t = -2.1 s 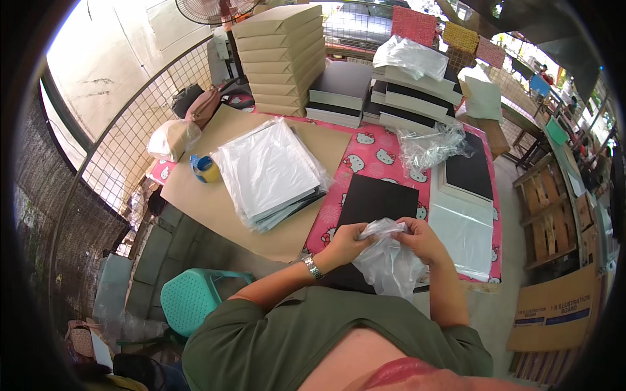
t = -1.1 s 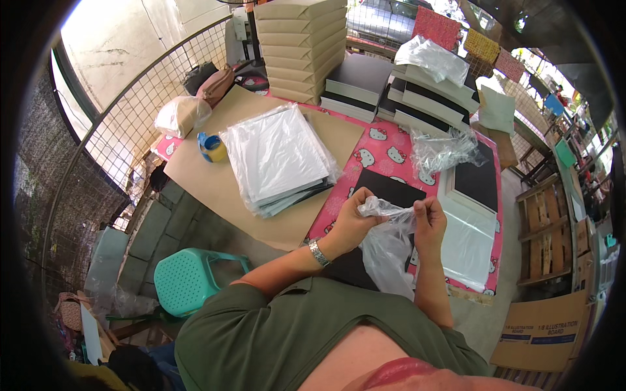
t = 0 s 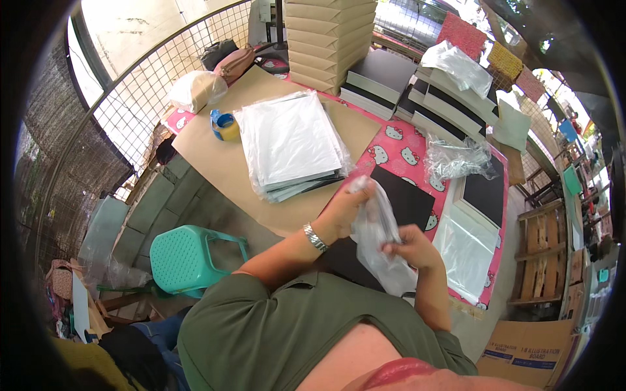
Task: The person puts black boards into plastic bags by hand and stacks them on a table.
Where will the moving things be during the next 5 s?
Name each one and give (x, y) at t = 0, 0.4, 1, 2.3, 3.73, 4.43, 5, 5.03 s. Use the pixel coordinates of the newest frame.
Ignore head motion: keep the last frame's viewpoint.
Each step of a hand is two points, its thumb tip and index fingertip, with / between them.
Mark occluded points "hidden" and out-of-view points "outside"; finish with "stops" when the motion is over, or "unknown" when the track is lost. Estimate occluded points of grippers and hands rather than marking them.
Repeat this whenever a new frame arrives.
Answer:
black board: (391, 220) (391, 220) (391, 220) (391, 220) (379, 240) (399, 229) (375, 233) (372, 232)
clear plastic bag: (379, 238) (375, 238) (387, 243) (374, 249) (401, 192) (420, 191) (375, 233) (373, 232)
clear plastic bag: hidden hidden hidden hidden (366, 225) (322, 202) (304, 271) (304, 272)
left hand: (374, 186)/(376, 191) (381, 199)/(376, 190) (396, 215)/(396, 198) (363, 218)/(367, 221) (375, 169)/(374, 170) (375, 158)/(380, 164) (316, 253)/(318, 257) (314, 255)/(316, 259)
right hand: (392, 236)/(390, 242) (403, 209)/(402, 206) (421, 212)/(421, 210) (436, 237)/(436, 229) (432, 205)/(435, 201) (470, 221)/(465, 209) (393, 297)/(393, 294) (390, 300)/(391, 296)

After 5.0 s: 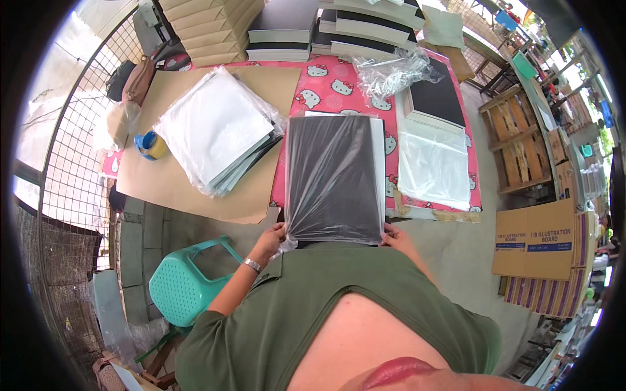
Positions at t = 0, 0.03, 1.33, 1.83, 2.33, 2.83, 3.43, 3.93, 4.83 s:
black board: (333, 179) (329, 179) (210, 124) (214, 127) stops
clear plastic bag: (334, 179) (330, 179) (210, 124) (214, 127) stops
clear plastic bag: (285, 245) (285, 246) (235, 223) (278, 190) (330, 154) (314, 168) (333, 187) (353, 186) (365, 193)
left hand: (287, 223)/(291, 225) (286, 226)/(290, 228) (193, 183)/(194, 184) (276, 168)/(285, 138) (310, 148)/(303, 137) (312, 130)/(302, 130) (329, 143)/(321, 138) (343, 148)/(334, 125) (336, 146)/(329, 111)
right hand: (382, 232)/(380, 228) (380, 236)/(380, 231) (259, 119)/(259, 117) (326, 132)/(319, 127) (353, 110)/(354, 99) (326, 163)/(337, 117) (360, 138)/(357, 142) (363, 119)/(358, 119) (349, 147)/(345, 142)

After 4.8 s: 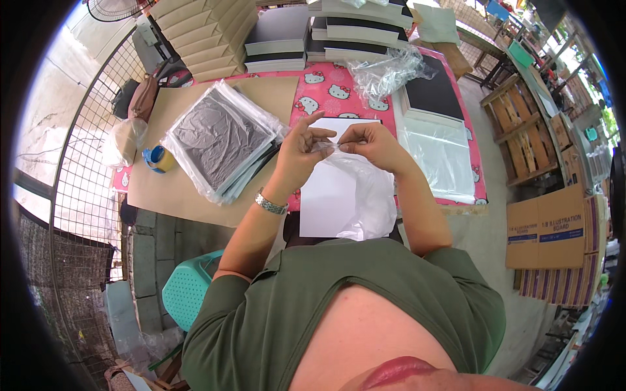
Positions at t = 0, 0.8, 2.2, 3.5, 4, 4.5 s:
clear plastic bag: (364, 191) (364, 180) (361, 188) (352, 136) (347, 124) (350, 117)
left hand: (332, 148)/(324, 114) (333, 142)/(329, 121) (295, 193)/(302, 190) (294, 128)/(305, 125) (308, 114)/(306, 118) (291, 104)/(292, 112)
right hand: (345, 148)/(341, 143) (353, 128)/(352, 116) (399, 170)/(390, 170) (396, 131)/(391, 125) (383, 121)/(385, 122) (419, 115)/(407, 105)

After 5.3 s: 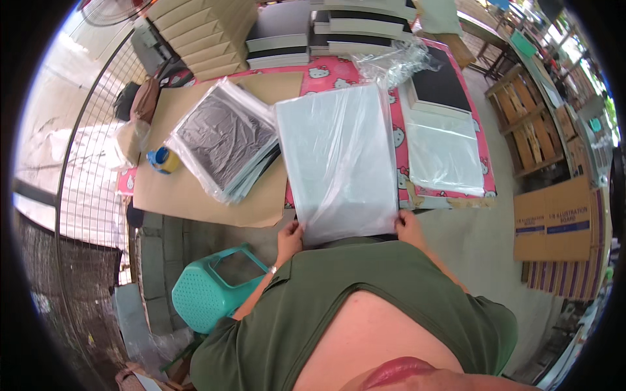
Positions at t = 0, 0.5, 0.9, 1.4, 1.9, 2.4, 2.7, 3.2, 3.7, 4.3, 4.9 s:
white-faced board: (340, 164) (332, 172) (226, 126) (227, 136) stops
clear plastic bag: (339, 162) (331, 169) (226, 126) (227, 136) stops
clear plastic bag: hidden hidden hidden (446, 149) (450, 156) (429, 164) (395, 185) (365, 183) (341, 170) (367, 161) (391, 157)
left hand: (301, 223)/(304, 222) (291, 229)/(291, 236) (208, 192)/(218, 186) (222, 199)/(230, 194) (315, 171)/(317, 166) (381, 192)/(384, 168) (365, 171)/(362, 173) (330, 175)/(335, 164) (314, 152)/(312, 138) (324, 123)/(334, 121) (344, 134)/(344, 127)
right hand: (396, 217)/(400, 219) (382, 232)/(383, 230) (284, 132)/(284, 129) (413, 137)/(415, 128) (427, 176)/(431, 167) (382, 191)/(380, 185) (398, 147)/(401, 140) (340, 174)/(335, 153) (351, 142)/(355, 142) (371, 133)/(371, 135) (397, 128)/(396, 131)

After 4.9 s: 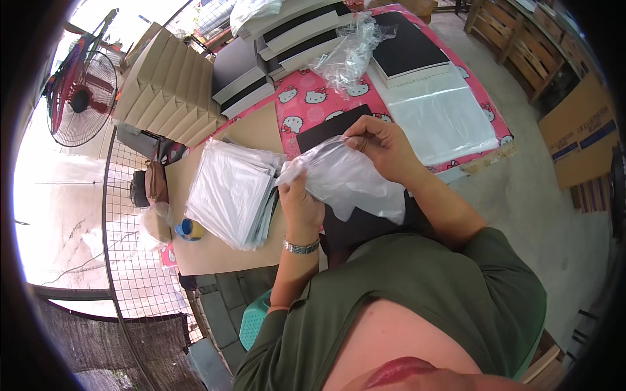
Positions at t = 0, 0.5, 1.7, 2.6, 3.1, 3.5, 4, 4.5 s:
clear plastic bag: (342, 179) (337, 183) (334, 199) (333, 220) (316, 220) (326, 207) (324, 127) (314, 102)
clear plastic bag: hidden hidden hidden hidden hidden hidden (333, 179) (324, 161)
left hand: (304, 166)/(302, 157) (301, 174)/(294, 175) (308, 185)/(290, 164) (259, 228)/(285, 211) (248, 218)/(264, 208) (260, 196)/(278, 191) (292, 138)/(288, 140) (269, 119)/(273, 123)
right hand: (349, 137)/(350, 139) (331, 125)/(330, 124) (327, 166)/(331, 168) (359, 173)/(362, 182) (367, 194)/(367, 197) (371, 177)/(365, 176) (361, 108)/(360, 103) (361, 80)/(363, 79)

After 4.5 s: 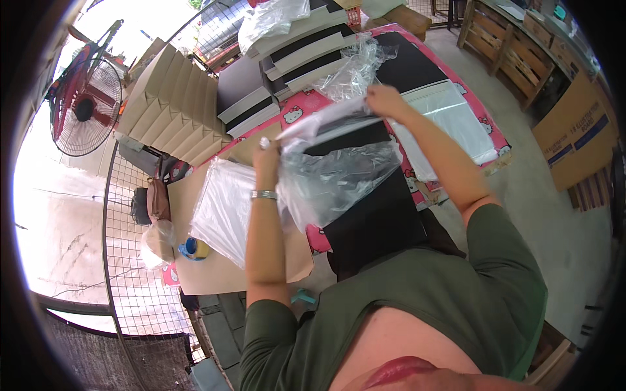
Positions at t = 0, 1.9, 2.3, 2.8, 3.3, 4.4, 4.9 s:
black board: (359, 186) (261, 177) (232, 215) stops
clear plastic bag: (323, 122) (260, 159) (229, 210) stops
clear plastic bag: (333, 181) (300, 290) (305, 294) (313, 243) (339, 222) (358, 220) (358, 213)
left hand: (277, 140)/(281, 144) (271, 301)/(269, 291) (287, 278)/(282, 271) (290, 211)/(286, 197) (306, 190)/(306, 184) (331, 190)/(319, 181) (339, 190)/(331, 183)
right hand: (366, 100)/(367, 99) (307, 191)/(301, 186) (272, 192)/(270, 187) (319, 188)/(307, 175) (322, 174)/(315, 170) (322, 152)/(320, 155) (335, 145)/(337, 153)

